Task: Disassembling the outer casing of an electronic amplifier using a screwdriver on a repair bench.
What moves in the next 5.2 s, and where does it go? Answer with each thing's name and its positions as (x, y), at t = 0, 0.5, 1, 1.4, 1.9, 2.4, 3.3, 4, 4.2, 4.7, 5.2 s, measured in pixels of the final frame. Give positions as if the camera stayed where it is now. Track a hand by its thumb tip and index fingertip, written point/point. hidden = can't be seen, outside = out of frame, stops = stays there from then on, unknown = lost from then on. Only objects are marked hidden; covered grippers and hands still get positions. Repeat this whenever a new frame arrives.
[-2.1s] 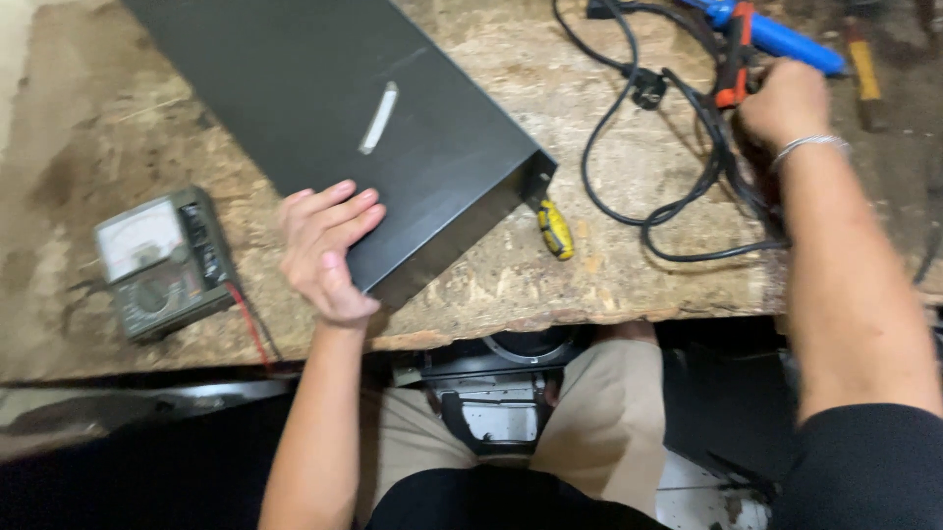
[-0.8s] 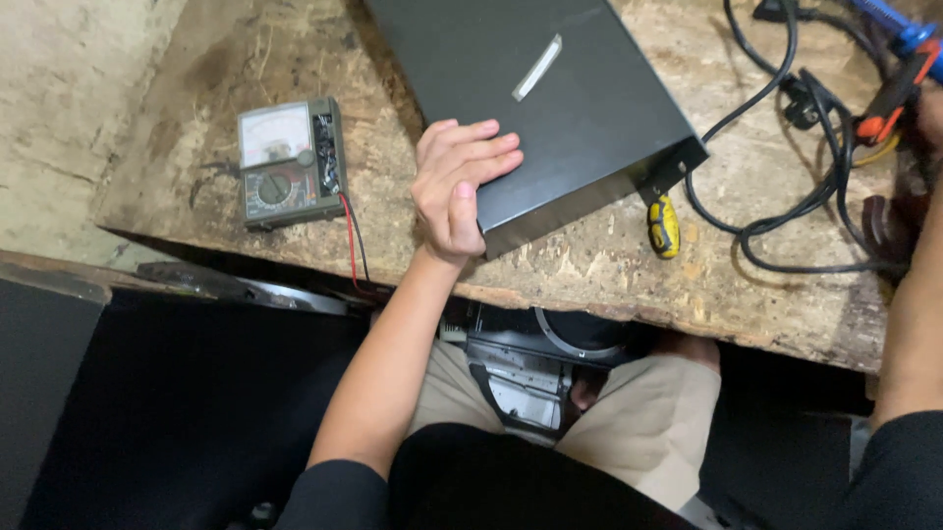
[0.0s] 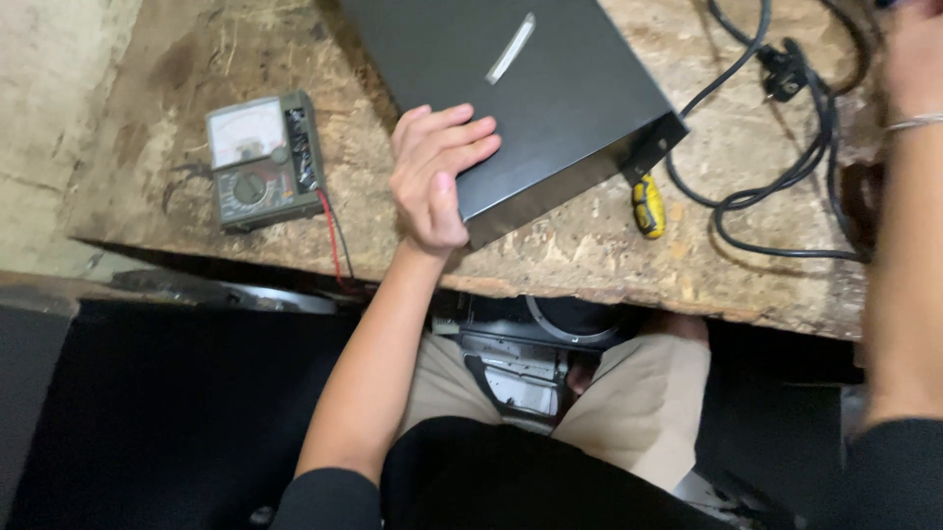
orange and black utility knife: (674, 217) (530, 325) (508, 322) (509, 319) (519, 323) (515, 321) (732, 125) stops
long screwdriver with red and black handle: hidden hidden hidden hidden hidden hidden outside (664, 458) (577, 476) (588, 474) (601, 484)
left hand: (441, 172)/(500, 144) (440, 204)/(501, 169) (435, 213)/(497, 175) (435, 212)/(497, 174) (439, 213)/(499, 173) (439, 210)/(498, 173) (455, 203)/(504, 168) (467, 302)/(486, 287) (510, 316)/(519, 317) (519, 310)/(505, 319) (491, 280)/(488, 292)
right hand: (894, 16)/(913, 3) (523, 339)/(535, 321) (500, 311)/(504, 268) (501, 309)/(503, 266) (502, 310)/(499, 266) (504, 305)/(503, 264) (863, 66)/(876, 36) (662, 478)/(660, 448) (589, 522)/(588, 471) (599, 511)/(592, 468) (626, 513)/(589, 486)

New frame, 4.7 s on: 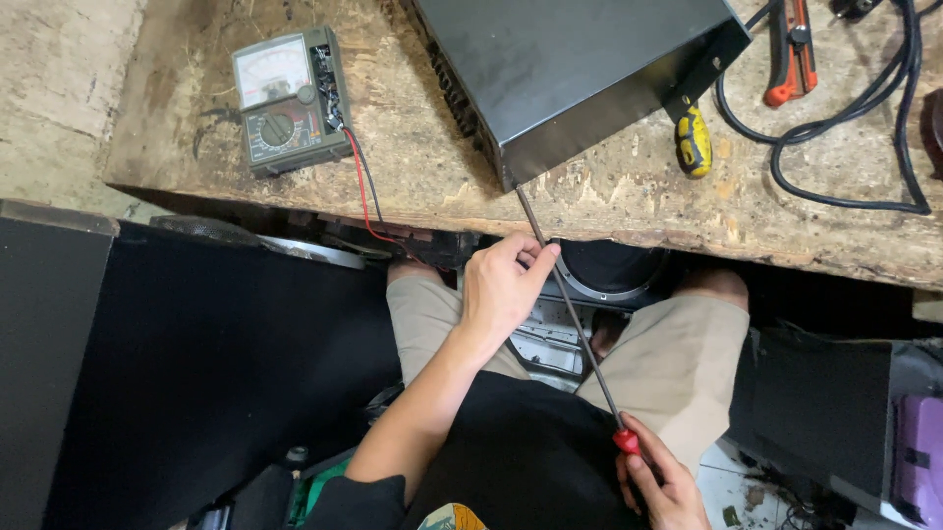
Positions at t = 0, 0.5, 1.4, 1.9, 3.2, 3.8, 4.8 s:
long screwdriver with red and black handle: (619, 423) (632, 433) (626, 423) (612, 420) (610, 399) (602, 360) (609, 408)
left hand: (555, 248)/(539, 260) (531, 204)/(525, 222) (487, 105)/(552, 89) (485, 101)/(550, 86) (482, 106)/(551, 91) (479, 110)/(548, 93) (566, 265)/(580, 274)
right hand: (631, 456)/(624, 416) (659, 458)/(620, 433) (622, 410)/(593, 419) (604, 390)/(598, 410) (584, 341)/(562, 344) (589, 324)/(581, 340) (585, 321)/(574, 338)

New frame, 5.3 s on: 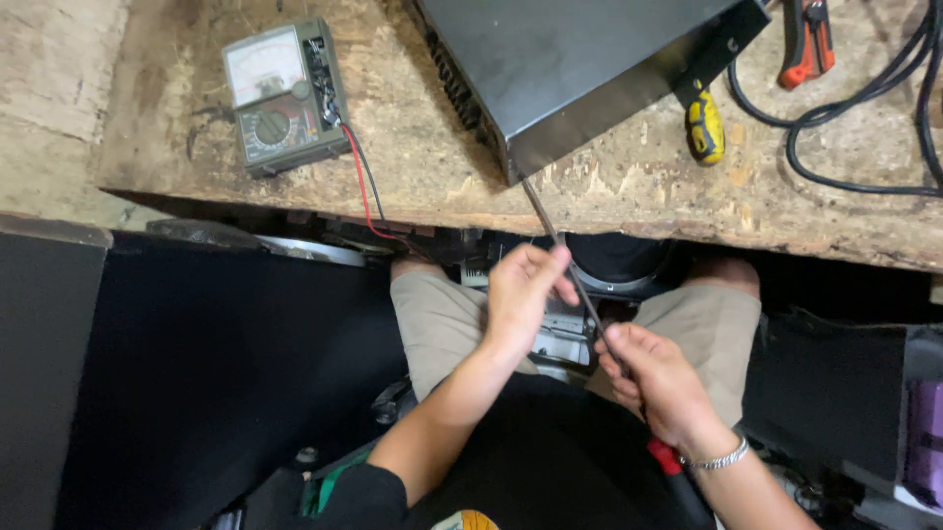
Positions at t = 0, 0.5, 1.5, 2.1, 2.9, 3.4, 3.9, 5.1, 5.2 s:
black metal amplifier: (578, 47) (578, 47) (578, 47) (578, 47) (578, 47) outside outside stops
long screwdriver with red and black handle: (634, 390) (633, 383) (655, 382) (678, 319) (716, 380) (765, 382) (774, 383) stops
left hand: (566, 253)/(558, 272) (580, 269)/(578, 279) (552, 208)/(546, 193) (274, 18)/(288, 38) outside outside/(700, 33) (775, 6)/(699, 42) (779, 20)/(696, 54) (779, 19)/(702, 49)
right hand: (602, 341)/(605, 355) (600, 327)/(603, 334) (634, 339)/(624, 339) (685, 322)/(679, 319) (725, 433)/(741, 398) (782, 439)/(792, 397) (798, 435)/(805, 398) (792, 414)/(770, 401) (778, 415)/(790, 396)

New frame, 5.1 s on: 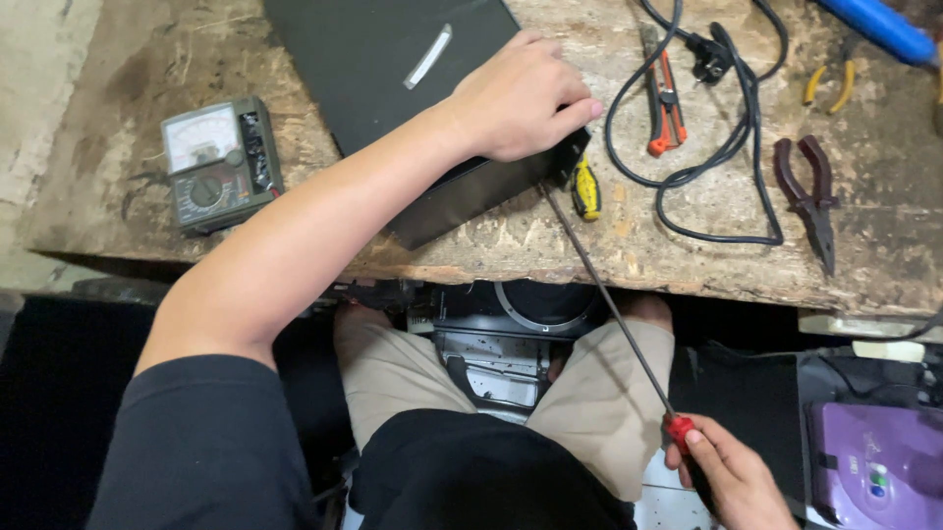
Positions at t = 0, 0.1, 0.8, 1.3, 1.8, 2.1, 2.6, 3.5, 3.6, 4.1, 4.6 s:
black metal amplifier: (420, 81) (420, 81) (420, 81) (420, 81) (420, 81) (420, 81) (420, 81) (420, 81) (420, 81) (420, 81) (395, 15)
long screwdriver with red and black handle: (670, 412) (671, 410) (675, 393) (666, 394) (663, 387) (661, 389) (661, 387) (652, 272) (634, 203) (673, 74) (618, 65)
left hand: (605, 106)/(555, 129) (606, 105)/(560, 125) (647, 331)/(634, 340) (639, 318)/(620, 330) (624, 309)/(633, 316) (626, 301)/(614, 311) (589, 299)/(599, 296) (177, 20)/outside (200, 37)/(161, 16) outside outside
right hand: (686, 433)/(671, 422) (674, 434)/(684, 416) (654, 381)/(674, 388) (640, 378)/(665, 367) (643, 365)/(654, 375) (631, 365)/(657, 366) (631, 364)/(650, 372) (646, 242)/(636, 275) (622, 157)/(616, 178) (656, 66)/(671, 46) (547, 192)/(549, 158)

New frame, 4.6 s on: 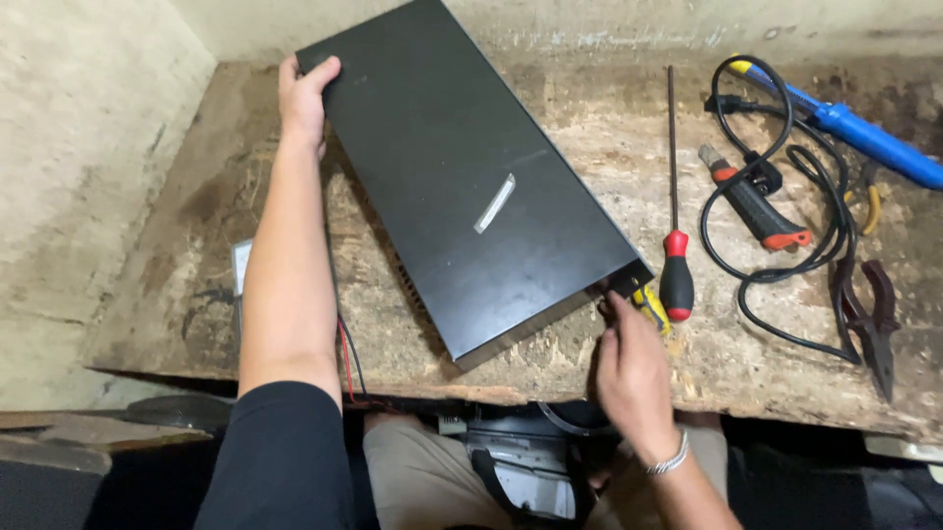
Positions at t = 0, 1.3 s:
black metal amplifier: (464, 174) (549, 191)
left hand: (332, 60)/(312, 53) (354, 268)/(348, 250)
right hand: (611, 331)/(610, 298) (721, 334)/(729, 274)

